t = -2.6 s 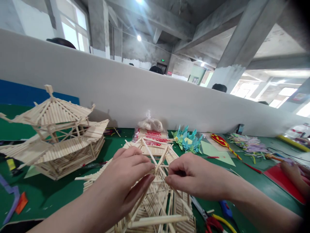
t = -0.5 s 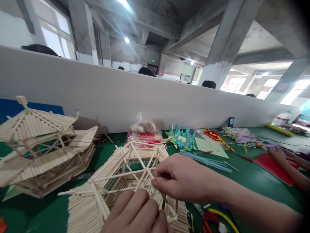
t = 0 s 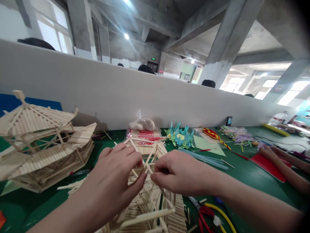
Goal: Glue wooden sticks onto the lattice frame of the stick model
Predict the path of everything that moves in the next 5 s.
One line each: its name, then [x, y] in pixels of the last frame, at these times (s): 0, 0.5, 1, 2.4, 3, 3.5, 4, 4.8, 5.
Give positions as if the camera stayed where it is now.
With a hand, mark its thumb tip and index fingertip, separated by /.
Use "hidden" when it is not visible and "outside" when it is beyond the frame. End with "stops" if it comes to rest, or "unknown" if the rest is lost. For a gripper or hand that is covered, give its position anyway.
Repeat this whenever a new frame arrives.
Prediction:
left hand: [145, 174]/[139, 174] [145, 172]/[141, 170] [142, 172]/[142, 173] [141, 172]/[145, 172] stops

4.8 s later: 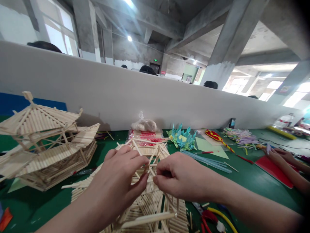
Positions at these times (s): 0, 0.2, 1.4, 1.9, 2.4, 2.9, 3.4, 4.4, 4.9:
thin wooden stick: [152, 166] [152, 166] [155, 165] [176, 193] [178, 199] [178, 198] [177, 198] [177, 200] [176, 196]
left hand: [144, 172]/[147, 171] [145, 173]/[148, 171] [148, 171]/[153, 167] [160, 207]/[179, 199] [168, 208]/[179, 201] [171, 206]/[179, 198] [170, 207]/[184, 199] [165, 207]/[176, 201] unknown
right hand: [163, 181]/[172, 187] [162, 180]/[171, 187] [162, 180]/[174, 185] [194, 201]/[176, 191] [186, 201]/[174, 195] [184, 203]/[174, 196] [184, 205]/[173, 195] [183, 205]/[173, 198] [187, 203]/[173, 197]

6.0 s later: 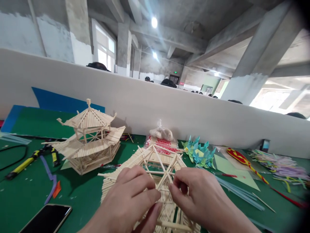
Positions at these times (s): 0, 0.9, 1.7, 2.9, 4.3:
thin wooden stick: [164, 173] [166, 174] [174, 175] hidden hidden
left hand: [154, 201]/[164, 207] [161, 189]/[169, 194] [172, 188]/[175, 190] [198, 193]/[208, 184] [187, 207]/[193, 194]
right hand: [176, 187]/[183, 197] [176, 187]/[183, 197] [179, 183]/[178, 194] [249, 232]/[242, 229] [202, 228]/[200, 211]

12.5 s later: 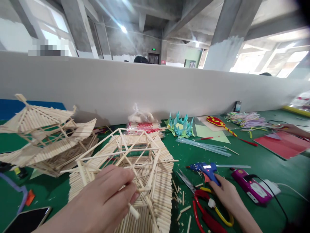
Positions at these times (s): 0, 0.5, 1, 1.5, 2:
right hand: [210, 177]/[210, 177] [157, 179]/[149, 174] [150, 176]/[152, 178] [148, 177]/[153, 181] [148, 177]/[152, 182]

